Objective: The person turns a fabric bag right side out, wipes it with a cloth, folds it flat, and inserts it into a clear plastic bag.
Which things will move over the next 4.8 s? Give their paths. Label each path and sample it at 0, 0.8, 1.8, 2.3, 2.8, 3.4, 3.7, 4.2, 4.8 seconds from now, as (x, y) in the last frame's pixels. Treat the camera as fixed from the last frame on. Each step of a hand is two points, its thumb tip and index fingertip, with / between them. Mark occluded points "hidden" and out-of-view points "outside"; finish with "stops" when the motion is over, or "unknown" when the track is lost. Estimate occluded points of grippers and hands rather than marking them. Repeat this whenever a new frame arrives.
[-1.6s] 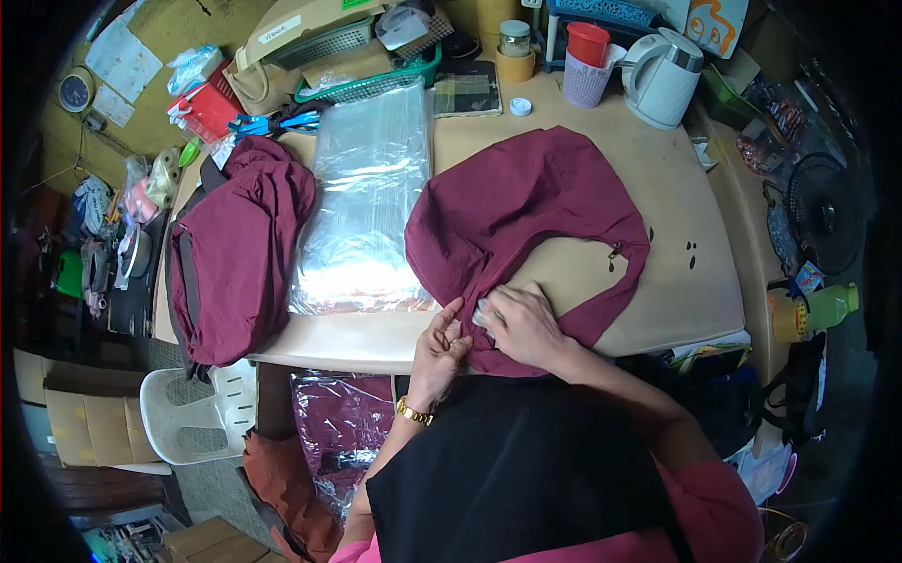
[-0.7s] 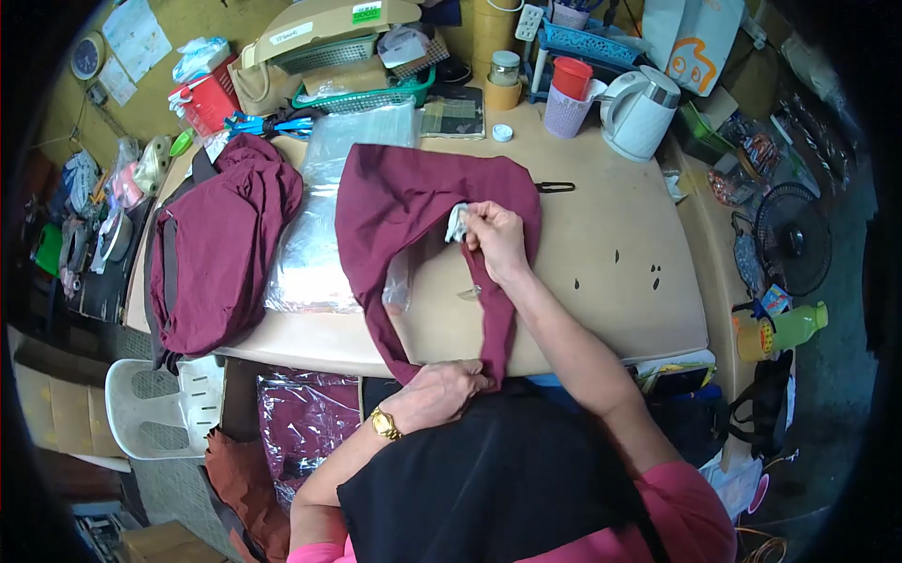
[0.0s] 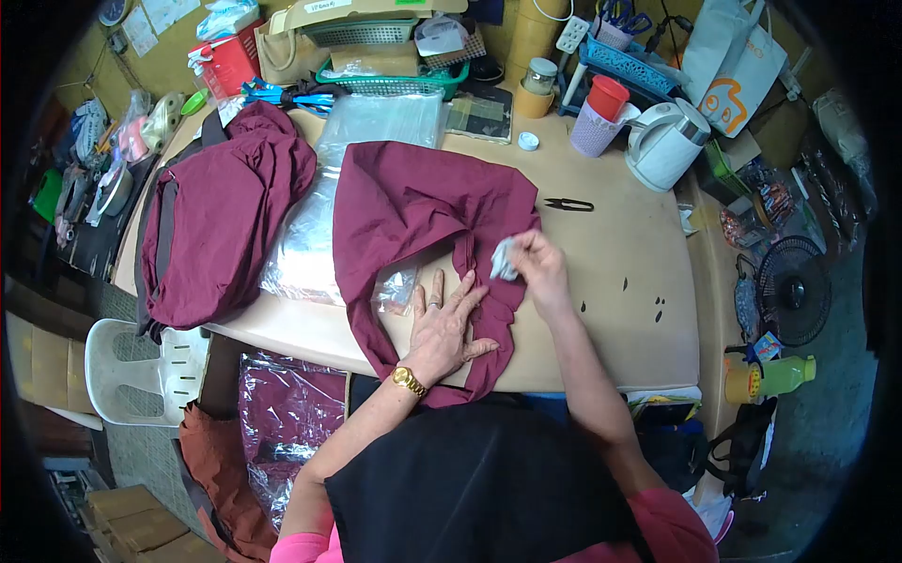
maroon fabric shoulder bag: (430, 204) (431, 206) (449, 243) (450, 241) (497, 255) (504, 308) (504, 306) (497, 292) (495, 254)
small white wiping cloth: (503, 259) (482, 305) (505, 189) stops
black thread snips: (569, 204) (569, 204) (485, 164) (485, 172) stops
small white round cap: (528, 141) (528, 141) (528, 141) (505, 154) stops
left hand: (494, 345)/(480, 285) (495, 350)/(475, 278) (518, 377)/(527, 339) (370, 307)/(365, 275) (384, 314)/(379, 307) (412, 226)/(414, 229) (385, 212)/(383, 224) (389, 207)/(381, 211) (467, 319)/(469, 285)
right hand: (506, 243)/(502, 244) (489, 300)/(492, 301) (495, 169)/(500, 169) (501, 166)/(501, 152) (607, 299)/(614, 285) (588, 251)/(594, 247) (603, 235)/(601, 240) (577, 231)/(579, 237) (522, 308)/(526, 285)

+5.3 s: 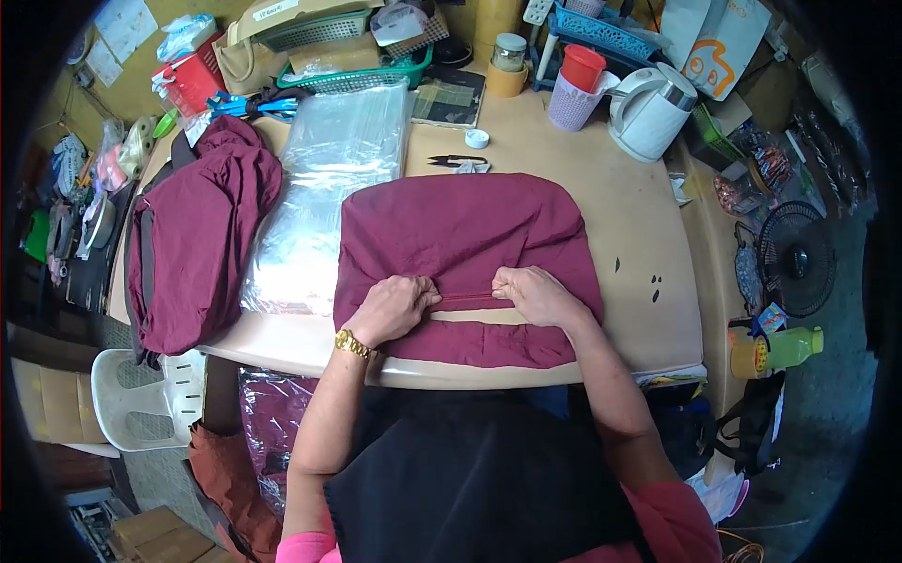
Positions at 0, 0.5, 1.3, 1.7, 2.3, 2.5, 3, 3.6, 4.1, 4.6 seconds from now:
maroon fabric shoulder bag: (465, 251) (470, 282) (483, 223) (477, 286) (472, 287) (466, 289) (470, 293) (464, 294) (461, 297) (450, 297)
left hand: (435, 292)/(425, 292) (350, 241)/(325, 219) (338, 322)/(342, 314) (369, 328)/(354, 299) (341, 286)/(346, 295) (327, 296)/(336, 303) (336, 294)/(336, 295) (558, 304)/(553, 296) (561, 322)/(560, 317) (551, 320)/(553, 311)
right hand: (494, 283)/(502, 283) (577, 227)/(591, 219) (617, 293)/(614, 289) (579, 333)/(599, 298) (590, 273)/(584, 270) (623, 280)/(626, 277) (568, 303)/(586, 296) (596, 297)/(602, 301) (548, 325)/(562, 319) (598, 296)/(597, 292)

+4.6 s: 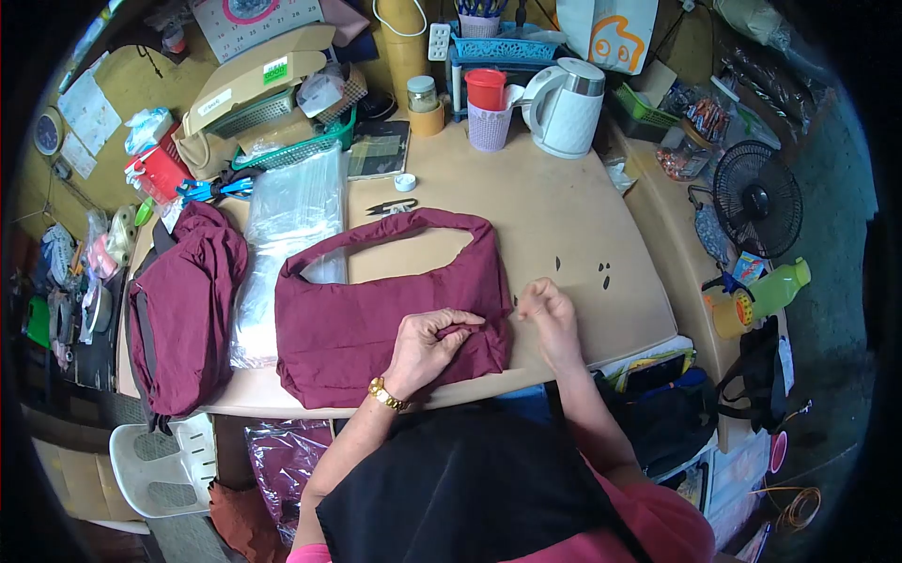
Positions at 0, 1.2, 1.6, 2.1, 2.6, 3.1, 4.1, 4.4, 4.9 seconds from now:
maroon fabric shoulder bag: (381, 324) (415, 321) (419, 326) (401, 324) (398, 323) (398, 334) (417, 323) (415, 322) (410, 329)
left hand: (475, 327)/(476, 318) (418, 349)/(401, 318) (314, 342)/(321, 358) (334, 398)/(333, 407) (344, 408)/(329, 410) (326, 370)/(307, 327) (344, 388)/(301, 351) (336, 386)/(298, 347) (374, 373)/(345, 305)
right hand: (521, 295)/(521, 292) (517, 288)/(518, 286) (546, 274)/(536, 291) (396, 311)/(403, 307) (322, 367)/(332, 348) (471, 354)/(464, 322) (539, 328)/(555, 311) (527, 335)/(545, 311) (501, 330)/(496, 278)

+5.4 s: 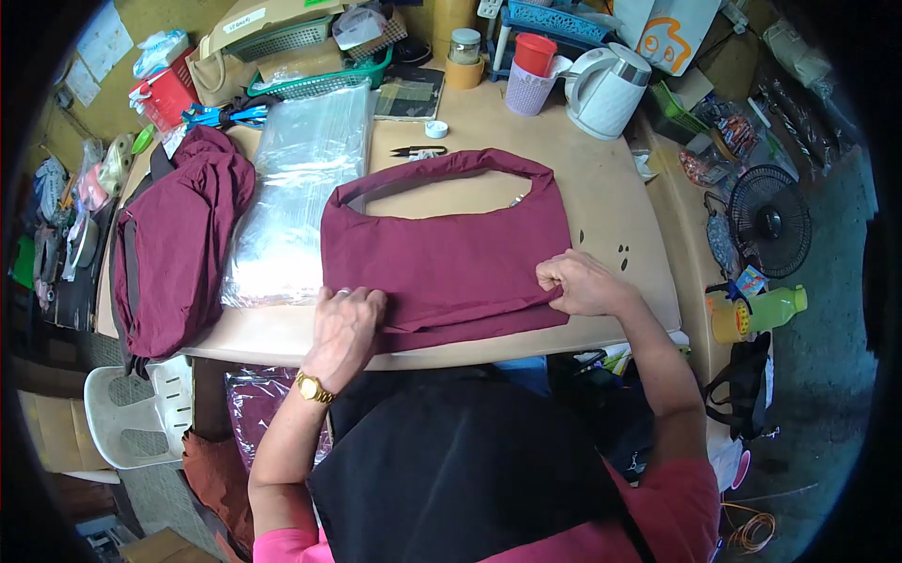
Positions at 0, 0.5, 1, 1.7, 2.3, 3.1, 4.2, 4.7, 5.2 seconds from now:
left hand: (370, 313)/(374, 308) (342, 345)/(341, 330) (410, 303)/(398, 254) (413, 312)/(391, 265) (418, 229)/(414, 218) (312, 234)/(331, 254) (455, 280)/(442, 234) stops
right hand: (559, 296)/(561, 284) (562, 312)/(566, 308) (484, 287)/(501, 243) (480, 313)/(496, 264) (452, 228)/(466, 206) (507, 210)/(535, 174) (471, 216)/(494, 169) (493, 262)/(525, 215) (500, 243)/(532, 205)

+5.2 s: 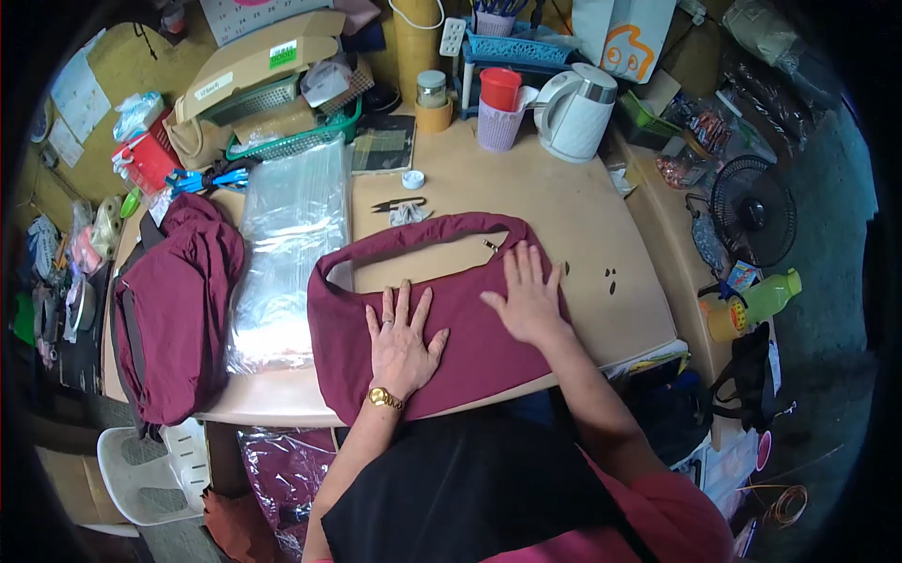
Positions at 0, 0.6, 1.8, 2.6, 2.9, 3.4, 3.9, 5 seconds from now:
maroon fabric shoulder bag: (444, 335) (437, 323) (432, 335) (430, 336) (426, 337) (433, 332) (414, 342) (436, 333)
left hand: (443, 330)/(426, 288) (458, 401)/(457, 342) (355, 409)/(352, 380) (351, 397)/(313, 370) (350, 410)/(331, 377) (354, 404)/(304, 368) (325, 410)/(333, 407) unknown
right hand: (487, 289)/(514, 247) (470, 336)/(473, 296) (490, 393)/(469, 316) (349, 414)/(346, 400) (349, 410)/(356, 405) (336, 408)/(337, 397) (383, 381)/(372, 337) (562, 336)/(559, 327)

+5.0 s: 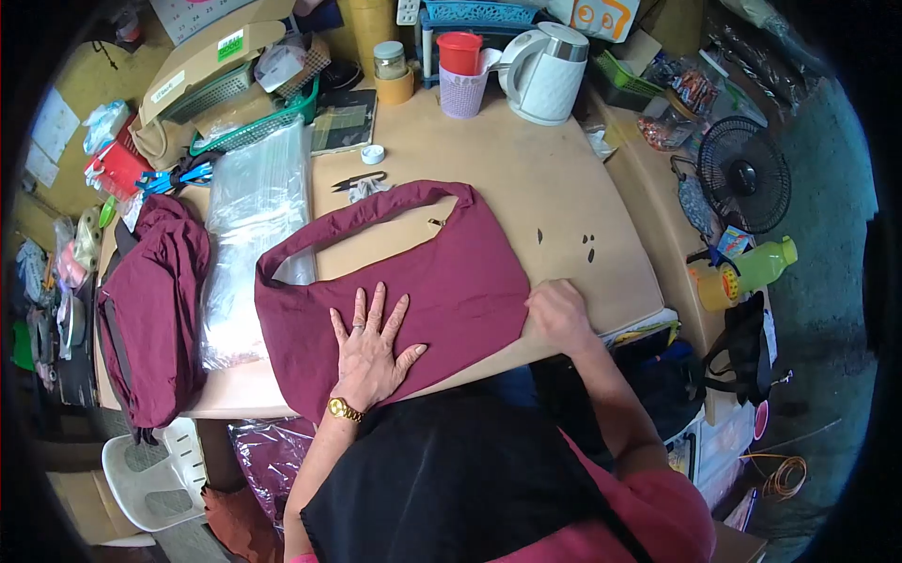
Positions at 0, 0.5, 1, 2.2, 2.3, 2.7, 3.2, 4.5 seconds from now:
right hand: (535, 310)/(530, 301) (444, 314)/(446, 265) (447, 299)/(441, 260) (243, 310)/(250, 307) (244, 309)/(251, 307) (230, 295)/(239, 293) (269, 377)/(271, 370) unknown

